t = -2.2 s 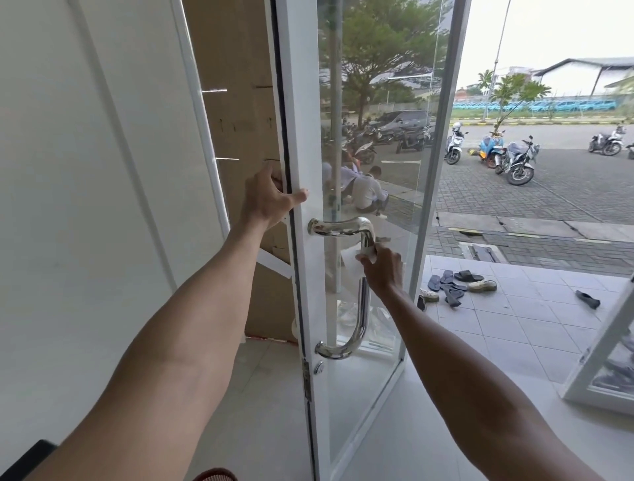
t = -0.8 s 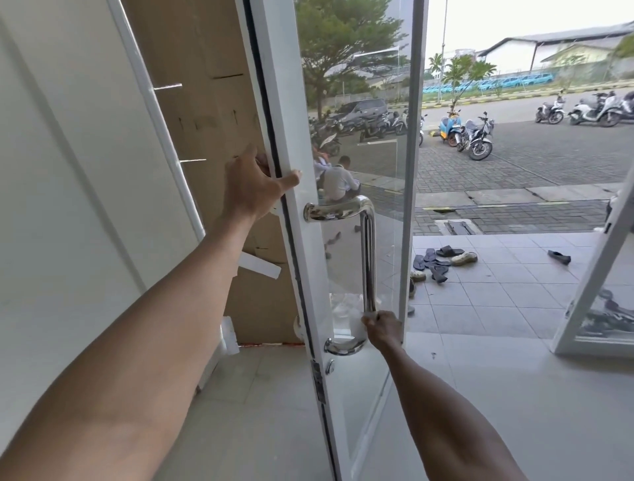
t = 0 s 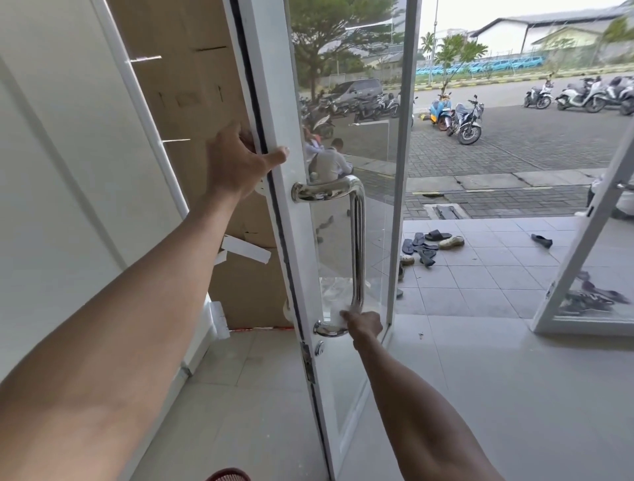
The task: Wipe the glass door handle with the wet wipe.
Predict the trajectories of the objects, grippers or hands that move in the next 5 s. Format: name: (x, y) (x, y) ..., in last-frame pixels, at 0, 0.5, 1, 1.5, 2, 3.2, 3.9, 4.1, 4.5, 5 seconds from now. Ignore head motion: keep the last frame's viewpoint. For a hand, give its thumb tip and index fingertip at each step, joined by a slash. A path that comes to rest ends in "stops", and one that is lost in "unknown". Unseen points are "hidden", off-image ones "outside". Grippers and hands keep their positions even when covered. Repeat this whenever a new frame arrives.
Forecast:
white wet wipe: (344, 317) (320, 329) (319, 322) (313, 323) (360, 315) (344, 306) (336, 311) (316, 319) (340, 306) (335, 304)
white-framed glass door with chrome handle: (338, 196) (329, 195) (325, 195) (327, 195) (330, 195) (326, 193) (323, 194) (322, 194) (321, 194) (315, 193)
left hand: (288, 148)/(258, 149) (281, 149)/(251, 150) (277, 148)/(250, 152) (278, 147)/(252, 151) (280, 147)/(251, 151) (273, 148)/(245, 152) (271, 146)/(245, 151) (271, 146)/(244, 153) (268, 147)/(243, 154) (257, 149)/(247, 157)
right hand: (341, 312)/(354, 322) (320, 319)/(330, 330) (307, 318)/(323, 338) (309, 319)/(315, 341) (351, 317)/(364, 311) (320, 344)/(336, 304) (305, 356)/(325, 307) (294, 366)/(309, 315) (319, 358)/(326, 306) (314, 358)/(320, 305)

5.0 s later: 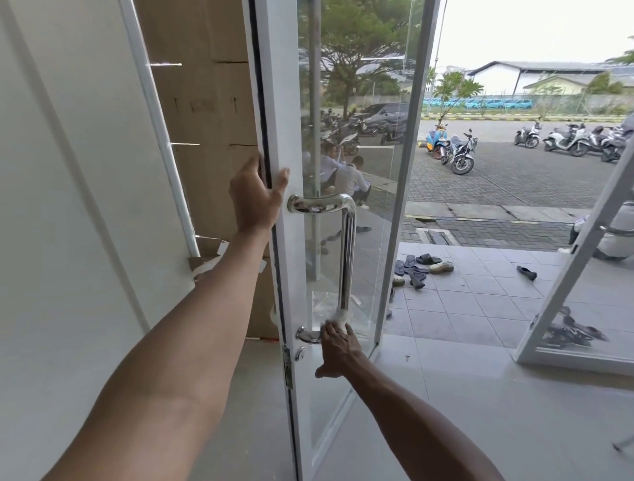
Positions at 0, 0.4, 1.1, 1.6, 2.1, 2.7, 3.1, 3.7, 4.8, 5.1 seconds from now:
white wet wipe: (338, 318) (339, 314) (304, 328) (344, 303) (340, 209) (303, 326) (323, 319) (297, 336) (335, 269) (335, 243)
white-framed glass door with chrome handle: (335, 210) (332, 209) (333, 209) (329, 208) (327, 206) (325, 209) (327, 207) (327, 208) (336, 196) (342, 195)
left hand: (286, 165)/(275, 171) (280, 166)/(255, 152) (279, 166)/(250, 150) (277, 164)/(249, 149) (275, 163)/(249, 151) (274, 163)/(251, 152) (275, 163)/(251, 151) (269, 165)/(250, 154) (263, 160)/(245, 152) (264, 161)/(254, 159)
right hand: (314, 370)/(322, 318) (323, 361)/(326, 312) (285, 376)/(296, 323) (350, 336)/(332, 305) (347, 240)/(329, 213) (303, 362)/(298, 322) (284, 350)/(315, 325) (294, 333)/(290, 332) (312, 284)/(321, 269) (314, 262)/(324, 232)

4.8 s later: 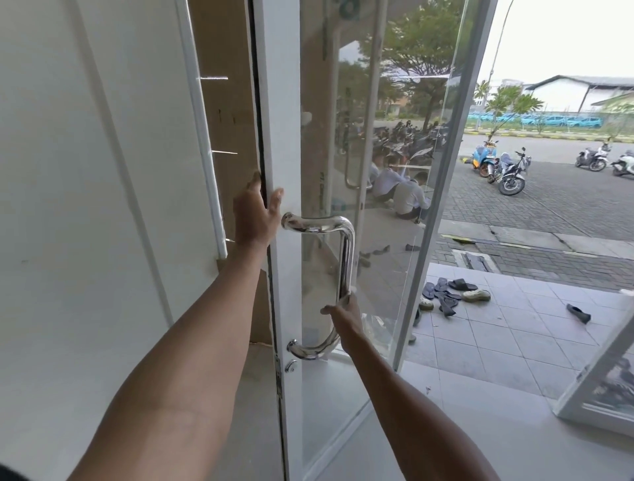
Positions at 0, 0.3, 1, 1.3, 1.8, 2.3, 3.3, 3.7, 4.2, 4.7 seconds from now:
white wet wipe: (348, 299) (350, 272) (310, 215) (321, 216) (291, 215) (310, 221) (302, 219) (300, 216) (290, 207) (292, 206)
white-framed glass door with chrome handle: (353, 226) (359, 225) (366, 218) (371, 214) (377, 209) (379, 213) (384, 211) (386, 203) stops
right hand: (321, 312)/(333, 296) (325, 290)/(339, 259) (294, 237)/(291, 219) (322, 228)/(318, 224) (298, 224)/(298, 227) (308, 230)/(306, 220) (308, 223)/(306, 222) (303, 224)/(300, 216) (296, 219)/(299, 221) (299, 216)/(301, 223)

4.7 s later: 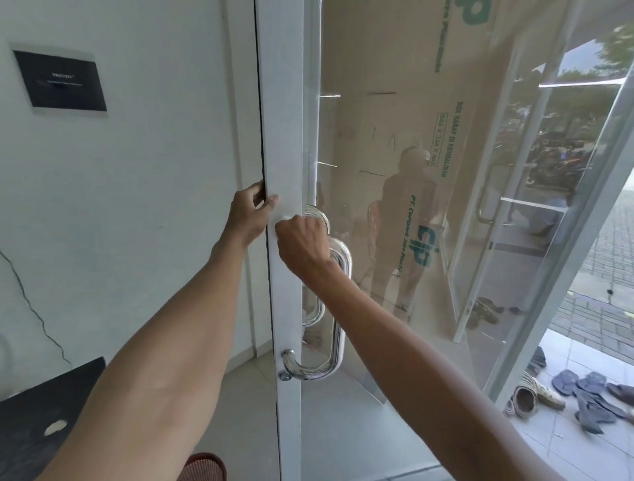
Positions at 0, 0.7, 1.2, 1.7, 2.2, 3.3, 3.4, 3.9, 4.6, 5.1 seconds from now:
white wet wipe: (283, 222) (283, 228) (284, 228) (283, 233) (301, 243) (345, 278) (344, 290) (343, 321) (338, 354) (333, 367)
white-framed glass door with chrome handle: (418, 238) (421, 240) (430, 247) (432, 251) stops
right hand: (291, 234)/(286, 242) (296, 240)/(293, 244) (295, 238)/(291, 245) (292, 239)/(293, 240) (301, 254)/(301, 239) (338, 274)/(357, 259) (337, 283)/(356, 271) (335, 314)/(348, 310) (330, 348)/(342, 354) (328, 364)/(335, 377)

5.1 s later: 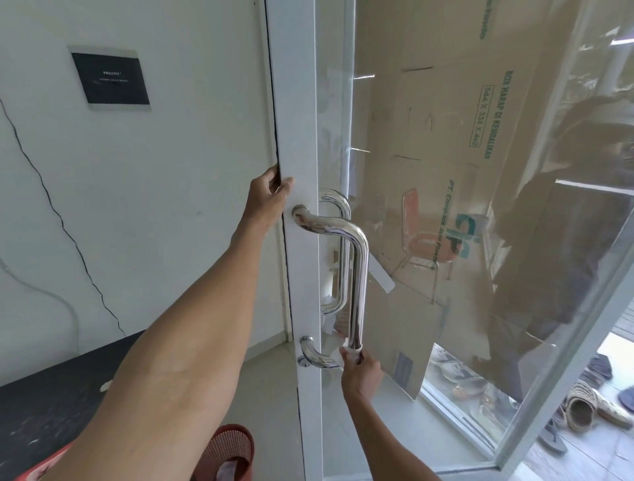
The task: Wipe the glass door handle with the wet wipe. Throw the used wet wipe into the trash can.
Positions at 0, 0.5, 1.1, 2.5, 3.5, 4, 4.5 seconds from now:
white wet wipe: (348, 354) (300, 345) (361, 339) (166, 291) (216, 427) (225, 468) hidden
white-framed glass door with chrome handle: (450, 236) (450, 234) (454, 235) (325, 452) stops
left hand: (291, 181)/(291, 167) (291, 181)/(289, 166) (292, 182)/(293, 169) (161, 306)/(156, 302) (215, 429)/(213, 428) (222, 473)/(221, 469) (226, 475)/(221, 461)
right hand: (343, 350)/(349, 364) (316, 346)/(308, 342) (346, 361)/(355, 352) (175, 291)/(164, 285) (221, 427)/(217, 429) (228, 472)/(221, 467) (230, 466)/(223, 460)

